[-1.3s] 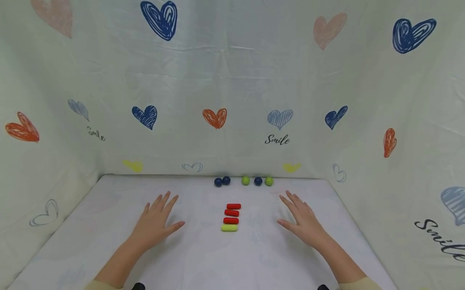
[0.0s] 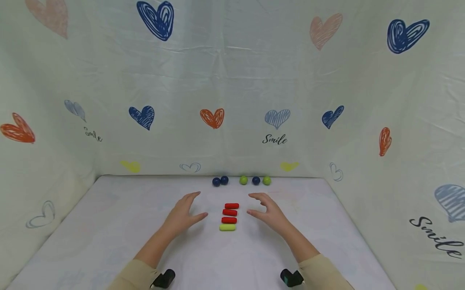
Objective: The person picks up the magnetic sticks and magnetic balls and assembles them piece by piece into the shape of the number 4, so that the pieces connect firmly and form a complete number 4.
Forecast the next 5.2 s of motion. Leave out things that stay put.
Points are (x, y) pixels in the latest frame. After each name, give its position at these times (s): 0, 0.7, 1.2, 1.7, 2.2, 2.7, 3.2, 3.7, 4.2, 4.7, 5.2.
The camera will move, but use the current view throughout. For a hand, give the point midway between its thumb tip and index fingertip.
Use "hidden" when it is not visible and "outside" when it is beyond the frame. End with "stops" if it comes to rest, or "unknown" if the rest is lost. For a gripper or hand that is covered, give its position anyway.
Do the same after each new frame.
red magnetic stick: (232, 205) (232, 205) (232, 205) (232, 205) (232, 205) (230, 204) (231, 200) (229, 195) stops
left hand: (200, 205) (206, 200) (207, 199) (208, 199) (207, 199) (208, 199) (208, 196) (210, 190) (210, 186) (213, 184) (215, 183)
right hand: (246, 205) (234, 202) (231, 202) (227, 203) (227, 205) (226, 207) (226, 204) (223, 198) stops

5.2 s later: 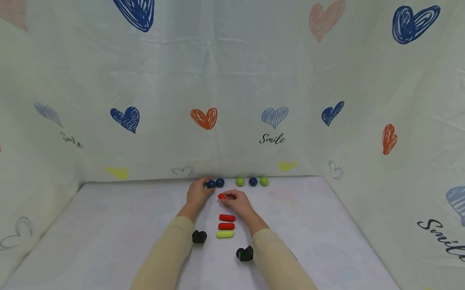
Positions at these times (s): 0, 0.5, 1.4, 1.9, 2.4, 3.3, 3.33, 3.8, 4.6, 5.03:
red magnetic stick: (224, 197) (224, 197) (224, 195) (223, 195) (222, 196) (219, 198) (219, 198) (219, 199) (218, 201) (216, 202)

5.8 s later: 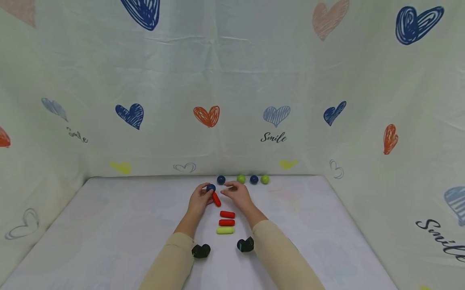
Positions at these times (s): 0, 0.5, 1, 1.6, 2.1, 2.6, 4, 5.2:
blue magnetic ball: (221, 180) (221, 180) (221, 180) (221, 181) (221, 182) (223, 181) (224, 188) (222, 201)
right hand: (220, 190) (217, 184) (216, 182) (217, 183) (218, 184) (220, 183) (220, 188) (216, 203)

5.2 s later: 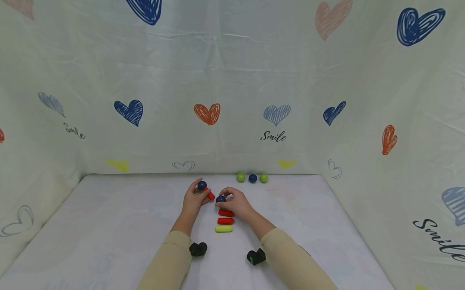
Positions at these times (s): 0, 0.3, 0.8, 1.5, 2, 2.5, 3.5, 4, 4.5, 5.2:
blue magnetic ball: (221, 200) (220, 201) (218, 202) (216, 202) (216, 202) (215, 201) (213, 204) (212, 205) (206, 206) (200, 208)
right hand: (215, 202) (214, 204) (212, 204) (211, 205) (210, 204) (210, 204) (217, 205) (221, 208) (223, 211) (223, 212)

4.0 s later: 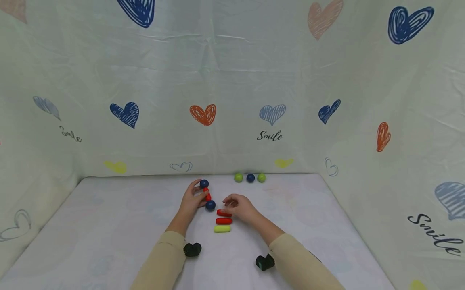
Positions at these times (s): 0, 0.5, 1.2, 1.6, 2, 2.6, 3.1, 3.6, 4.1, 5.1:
red magnetic stick: (207, 194) (203, 195) (198, 196) stops
blue magnetic ball: (210, 205) (204, 207) (198, 208) stops
red magnetic stick: (225, 213) (225, 213) (225, 213) (225, 213) (225, 213) (225, 213) (225, 213) (224, 212) (224, 210) (212, 209)
left hand: (201, 187) (199, 187) (195, 189) (196, 192) (196, 193) (192, 193) (191, 196) (195, 203) (196, 205) (195, 209)
right hand: (219, 208) (221, 211) (221, 212) (221, 213) (220, 214) (220, 214) (220, 214) (220, 214) (220, 212) (209, 211)

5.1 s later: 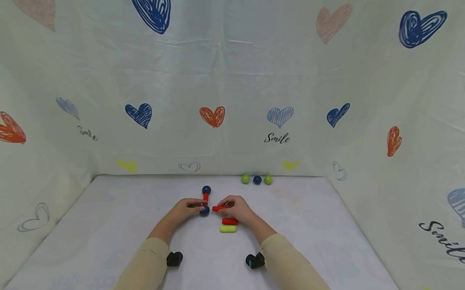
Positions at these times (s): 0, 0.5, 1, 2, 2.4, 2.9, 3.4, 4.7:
right hand: (216, 211) (214, 211) (212, 212) (216, 211) (216, 211) (216, 212) (224, 199) (242, 182)

